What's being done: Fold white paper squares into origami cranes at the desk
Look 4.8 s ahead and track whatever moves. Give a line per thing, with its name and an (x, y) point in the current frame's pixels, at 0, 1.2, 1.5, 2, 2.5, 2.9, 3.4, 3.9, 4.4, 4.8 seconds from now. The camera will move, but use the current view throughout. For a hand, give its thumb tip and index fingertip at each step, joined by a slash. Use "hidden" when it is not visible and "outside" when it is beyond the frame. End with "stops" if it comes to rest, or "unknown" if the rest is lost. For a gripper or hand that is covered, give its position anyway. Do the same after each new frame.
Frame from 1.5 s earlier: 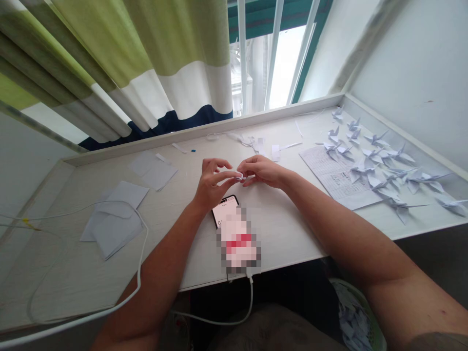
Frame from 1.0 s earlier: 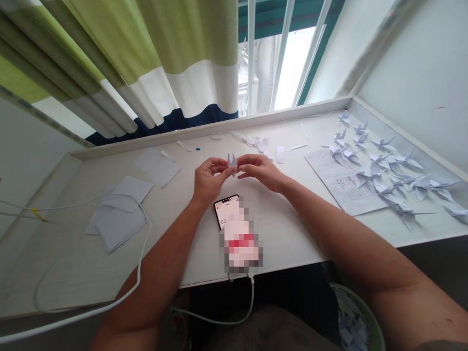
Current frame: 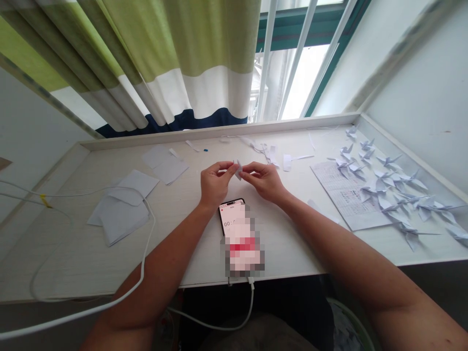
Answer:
white origami crane: (238, 171) (241, 174) (241, 174) (244, 172) (244, 173) (245, 176) (247, 180) (245, 177) (245, 172) (245, 169)
left hand: (239, 164)/(234, 164) (243, 163)/(236, 164) (243, 163)/(239, 166) (235, 159)/(239, 165) (245, 168)/(239, 172) (243, 169)/(246, 170) (246, 173)/(246, 174) (239, 173)/(239, 172) (240, 170)/(239, 169) (240, 169)/(236, 159)
right hand: (238, 174)/(239, 174) (238, 175)/(239, 176) (236, 177)/(239, 178) (242, 174)/(242, 177) (240, 177)/(241, 179) (243, 181)/(241, 182) (245, 186)/(244, 187) (244, 181)/(242, 182) (242, 175)/(244, 176) (242, 172)/(246, 173)

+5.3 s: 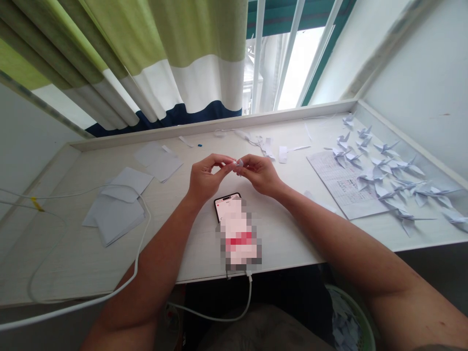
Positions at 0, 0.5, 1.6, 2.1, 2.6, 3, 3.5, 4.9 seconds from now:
left hand: (236, 165)/(234, 163) (237, 164)/(224, 156) (231, 161)/(228, 150) (232, 159)/(226, 147) (243, 169)/(238, 165) (233, 157)/(232, 162) (233, 160)/(232, 165) (244, 173)/(239, 173)
right hand: (233, 168)/(237, 170) (232, 170)/(235, 170) (231, 173)/(234, 174) (234, 167)/(236, 167) (238, 166)/(247, 163) (236, 168)/(246, 164) (234, 171)/(244, 167) (235, 164)/(238, 164)

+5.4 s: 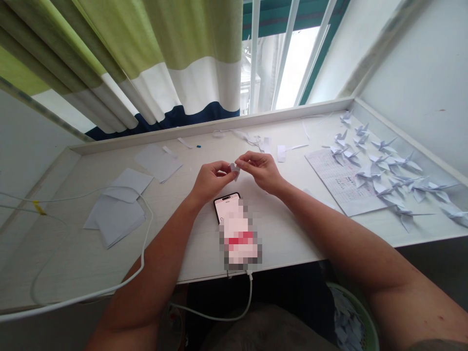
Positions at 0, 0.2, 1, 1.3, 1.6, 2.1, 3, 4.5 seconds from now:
white origami crane: (235, 169) (235, 168) (236, 166) (235, 166) (234, 164) (224, 165) (222, 165) (311, 155)
left hand: (241, 172)/(237, 172) (241, 173)/(236, 174) (241, 170)/(236, 162) (240, 170)/(234, 158) (238, 169)/(231, 158) (227, 166)/(222, 159) (226, 167)/(222, 163) (311, 165)/(307, 149)
right hand: (236, 162)/(237, 166) (237, 160)/(239, 163) (238, 159)/(240, 163) (236, 160)/(239, 164) (235, 161)/(238, 163) (220, 193)/(225, 162) (221, 197)/(222, 161) (316, 156)/(312, 159)

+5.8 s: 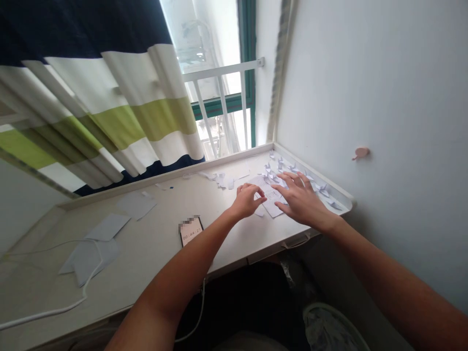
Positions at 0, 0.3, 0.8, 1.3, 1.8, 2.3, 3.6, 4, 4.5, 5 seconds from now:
white paper square: (108, 228) (108, 228) (108, 228) (97, 231) (91, 234) (114, 219) (191, 184) (196, 189) (195, 200) (198, 201)
left hand: (265, 199)/(263, 199) (180, 197)/(182, 196) (88, 265)/(89, 253) (96, 258)/(93, 251) (84, 245)/(74, 231) (90, 226)/(92, 228) (178, 182)/(178, 185) (182, 190)/(185, 193) (179, 195)/(182, 194) (183, 192)/(187, 187)
right hand: (277, 201)/(271, 188) (207, 211)/(201, 207) (100, 244)/(105, 235) (101, 237)/(102, 240) (81, 228)/(82, 230) (119, 214)/(119, 207) (195, 180)/(198, 180) (203, 185)/(207, 185) (205, 182)/(205, 188) (193, 197)/(194, 197)

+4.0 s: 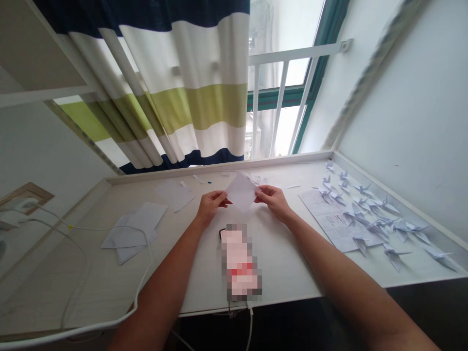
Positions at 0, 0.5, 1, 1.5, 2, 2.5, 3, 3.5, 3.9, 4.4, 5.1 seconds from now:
white paper square: (241, 192) (240, 206) (244, 209) (246, 203) (249, 199) (250, 199) (249, 205) (250, 203) (247, 206) stops
left hand: (228, 192)/(228, 195) (224, 197)/(226, 196) (232, 196)/(233, 189) (245, 209)/(243, 210) (247, 208)/(245, 209) (249, 203)/(247, 203) (248, 208)/(246, 207) (248, 205)/(245, 205) (245, 207)/(242, 208) (245, 205)/(242, 206) (245, 204)/(242, 204)
right hand: (254, 191)/(255, 190) (256, 189)/(255, 195) (245, 206)/(242, 204) (246, 197)/(247, 199) (250, 193)/(251, 197) (250, 196)/(256, 199) (250, 191)/(250, 194) (255, 188)/(252, 193) (253, 187)/(250, 191) (256, 186)/(251, 190) (251, 191)/(251, 196)

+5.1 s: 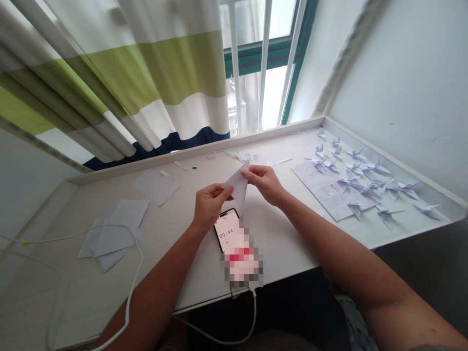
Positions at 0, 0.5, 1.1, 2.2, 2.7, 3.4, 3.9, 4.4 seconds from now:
left hand: (235, 186)/(232, 186) (234, 185)/(234, 187) (240, 189)/(239, 190) (241, 189)/(239, 189) (244, 189)/(243, 188) (246, 192)/(243, 189) (246, 191)/(245, 189) (243, 190)/(241, 189)
right hand: (241, 171)/(241, 177) (242, 169)/(239, 177) (245, 167)/(246, 169) (238, 173)/(239, 183) (237, 175)/(239, 188) (236, 179)/(241, 193) (239, 172)/(238, 186) (235, 178)/(238, 192)

